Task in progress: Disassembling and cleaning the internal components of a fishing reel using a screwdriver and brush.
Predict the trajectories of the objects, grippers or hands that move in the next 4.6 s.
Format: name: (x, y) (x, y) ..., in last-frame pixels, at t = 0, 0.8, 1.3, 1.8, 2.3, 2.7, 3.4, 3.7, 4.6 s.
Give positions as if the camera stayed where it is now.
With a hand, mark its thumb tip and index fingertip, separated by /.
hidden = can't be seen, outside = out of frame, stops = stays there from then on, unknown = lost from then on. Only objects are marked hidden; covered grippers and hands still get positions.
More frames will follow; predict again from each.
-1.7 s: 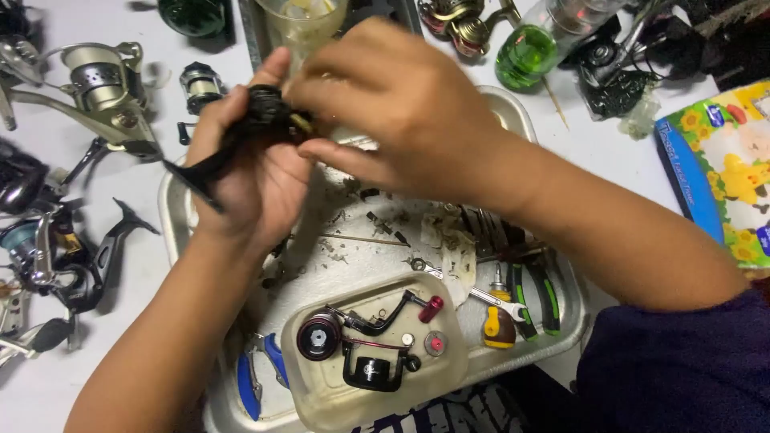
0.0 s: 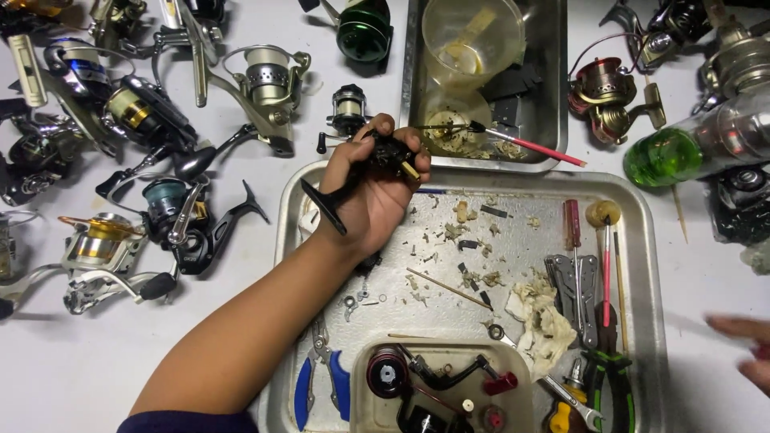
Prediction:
black fishing reel body: (375, 166) (390, 180) (391, 180) (402, 192) (406, 197) (408, 198) (407, 189) (388, 184) (395, 184)
long red-handled screwdriver: (762, 352) (510, 247) (511, 247) (520, 261) (512, 262) (509, 263) (524, 260) (518, 269) (502, 265)
brass pinion gear shaft: (409, 171) (425, 188) (427, 189) (441, 203) (446, 212) (446, 213) (443, 201) (425, 190) (429, 191)
left hand: (372, 146)/(384, 136) (391, 167)/(395, 154) (394, 169)/(396, 155) (411, 186)/(408, 162) (415, 193)/(410, 172) (414, 197)/(408, 173) (409, 192)/(408, 164) (392, 164)/(390, 155) (397, 167)/(396, 159)
right hand: (737, 361)/(714, 322) (543, 289)/(524, 248) (545, 290)/(525, 252) (549, 283)/(509, 253) (542, 296)/(523, 262) (536, 295)/(517, 265) (546, 278)/(507, 245) (532, 297)/(511, 253) (510, 286)/(491, 248)

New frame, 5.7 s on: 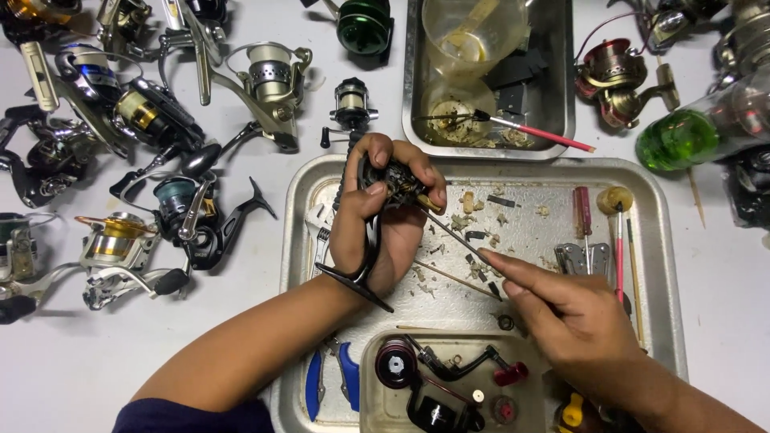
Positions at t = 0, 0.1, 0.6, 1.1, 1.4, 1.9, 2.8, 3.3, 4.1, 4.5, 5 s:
black fishing reel body: (387, 192) (391, 191) (401, 192) (401, 190) (401, 191) (404, 190) (379, 176) (376, 172) (384, 176) stops
long red-handled screwdriver: (491, 263) (489, 262) (489, 259) (485, 256) (486, 258) (503, 263) (494, 233) (494, 226) (519, 235) stops
brass pinion gear shaft: (426, 202) (429, 201) (437, 203) (435, 202) (436, 203) (440, 204) (414, 181) stops
left hand: (388, 187)/(384, 167) (393, 187)/(386, 167) (403, 189)/(395, 171) (404, 187)/(394, 170) (405, 188)/(395, 171) (405, 187)/(400, 170) (382, 162)/(373, 152) (372, 156)/(370, 150) (377, 160)/(378, 152) stops
right hand: (512, 290)/(487, 254) (511, 295)/(488, 256) (513, 294)/(493, 257) (531, 291)/(491, 254) (532, 291)/(490, 254) (516, 286)/(496, 247) (549, 281)/(502, 229) (520, 256)/(505, 225) (539, 251)/(538, 248) (527, 258)/(532, 220) (539, 248)/(531, 236)

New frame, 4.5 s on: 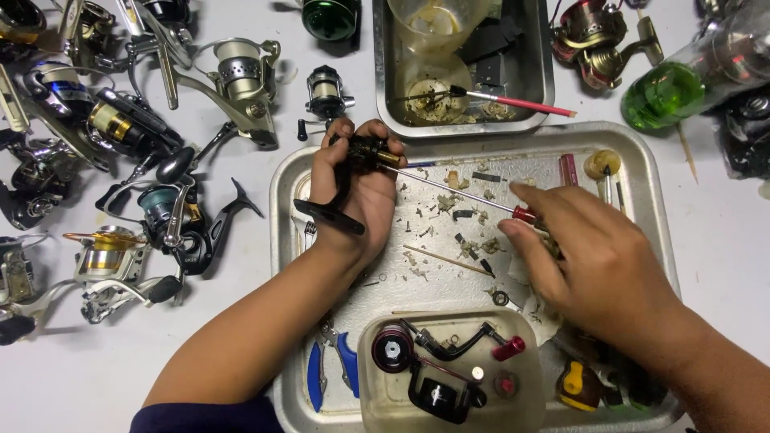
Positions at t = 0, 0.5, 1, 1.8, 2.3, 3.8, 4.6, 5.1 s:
long red-handled screwdriver: (499, 207) (500, 206) (501, 204) (492, 205) (499, 208) (506, 196) (504, 198) (512, 195)
right hand: (507, 228)/(510, 190) (519, 218)/(511, 207) (524, 215)/(517, 203) (508, 221)/(515, 211) (506, 228)/(512, 198) (531, 207)/(527, 198) (535, 207)/(516, 199) (545, 204)/(523, 196)

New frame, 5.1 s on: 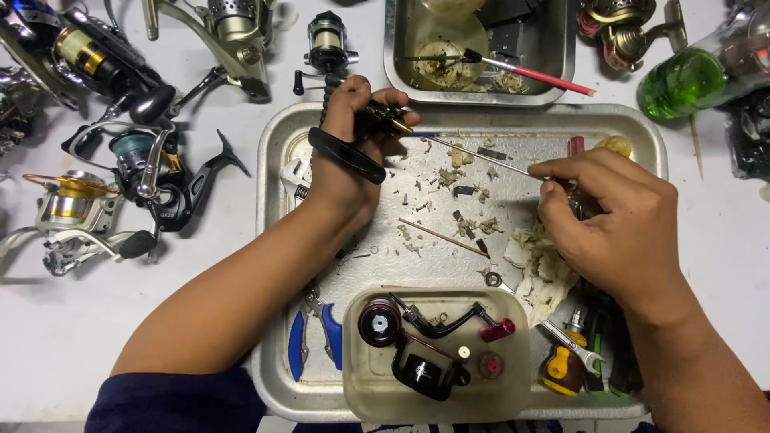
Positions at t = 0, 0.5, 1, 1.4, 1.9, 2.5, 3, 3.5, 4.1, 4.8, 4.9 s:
long red-handled screwdriver: (521, 171) (527, 171) (517, 175) (508, 184) (506, 171) (515, 174) (504, 174) stops
left hand: (361, 88)/(360, 96) (361, 90)/(366, 92) (367, 96)/(370, 98) (376, 115)/(367, 88) (366, 104)/(360, 91) stops
right hand: (555, 183)/(533, 173) (553, 177)/(536, 169) (535, 184)/(519, 174) (540, 197)/(509, 194) (525, 199)/(509, 164) (535, 194)/(522, 168) (524, 190)/(507, 180) (534, 180)/(509, 177) (523, 190)/(521, 170) (531, 184)/(512, 179) (527, 186)/(515, 174)

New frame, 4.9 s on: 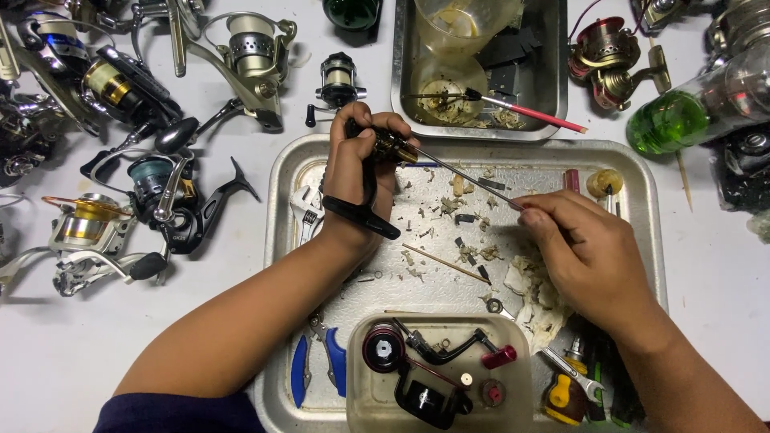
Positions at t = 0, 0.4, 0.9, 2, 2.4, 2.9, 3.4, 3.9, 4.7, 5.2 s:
black fishing reel body: (381, 150) (381, 151) (385, 153) (402, 161) (391, 153) (386, 162) (383, 161) (386, 160) (396, 160) (385, 136)
long red-handled screwdriver: (508, 201) (511, 203) (519, 205) (508, 207) (509, 219) (488, 222) (488, 221) (486, 218) (512, 214) (551, 224)
brass pinion gear shaft: (408, 155) (408, 156) (413, 160) (427, 171) (415, 162) (419, 167) (415, 164) (416, 166) (420, 171) (416, 148)
left hand: (376, 141)/(367, 125) (376, 140)/(368, 126) (379, 150)/(372, 128) (398, 146)/(391, 136) (386, 138)/(381, 124) (383, 135)/(381, 140) (378, 133)/(379, 133) (380, 135)/(380, 139) (389, 143)/(388, 134) (380, 111)/(385, 102)
right hand: (527, 217)/(515, 205) (524, 221)/(521, 210) (524, 228)/(526, 202) (521, 214)/(508, 210) (517, 230)/(516, 224) (501, 231)/(493, 224) (499, 233)/(492, 226) (496, 229)/(487, 223) (522, 226)/(518, 217) (565, 245)/(562, 237)

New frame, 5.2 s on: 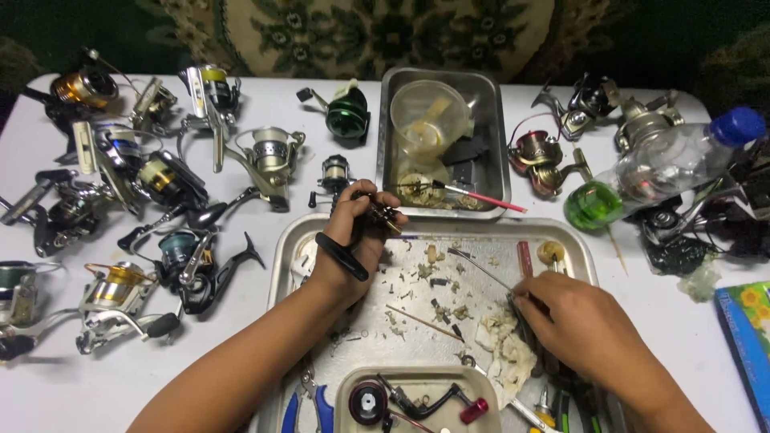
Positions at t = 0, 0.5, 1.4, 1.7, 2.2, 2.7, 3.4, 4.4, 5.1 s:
black fishing reel body: (369, 218) (371, 204) (375, 208) (376, 199) (389, 203) (392, 209) (386, 215) (386, 217) (379, 211)
long red-handled screwdriver: (508, 287) (507, 311) hidden hidden hidden hidden hidden hidden hidden
brass pinion gear shaft: (393, 226) (395, 223) (406, 216) (405, 211) (420, 205) (422, 209) (414, 220) (415, 221) (418, 212)
left hand: (366, 199)/(370, 193) (372, 195)/(393, 153) (374, 197)/(389, 155) (373, 195)/(380, 149) (399, 207)/(392, 155) (400, 213)/(409, 181) (395, 207)/(404, 199) (398, 207)/(405, 197) (373, 199)/(382, 194)
right hand: (520, 304)/(519, 299) (520, 331)/(518, 316) (409, 219)/(407, 212) (406, 224)/(409, 214) (420, 213)/(422, 209) (422, 211)/(420, 207) (418, 223)/(419, 219) (420, 231)/(427, 229) (433, 219)/(431, 212)

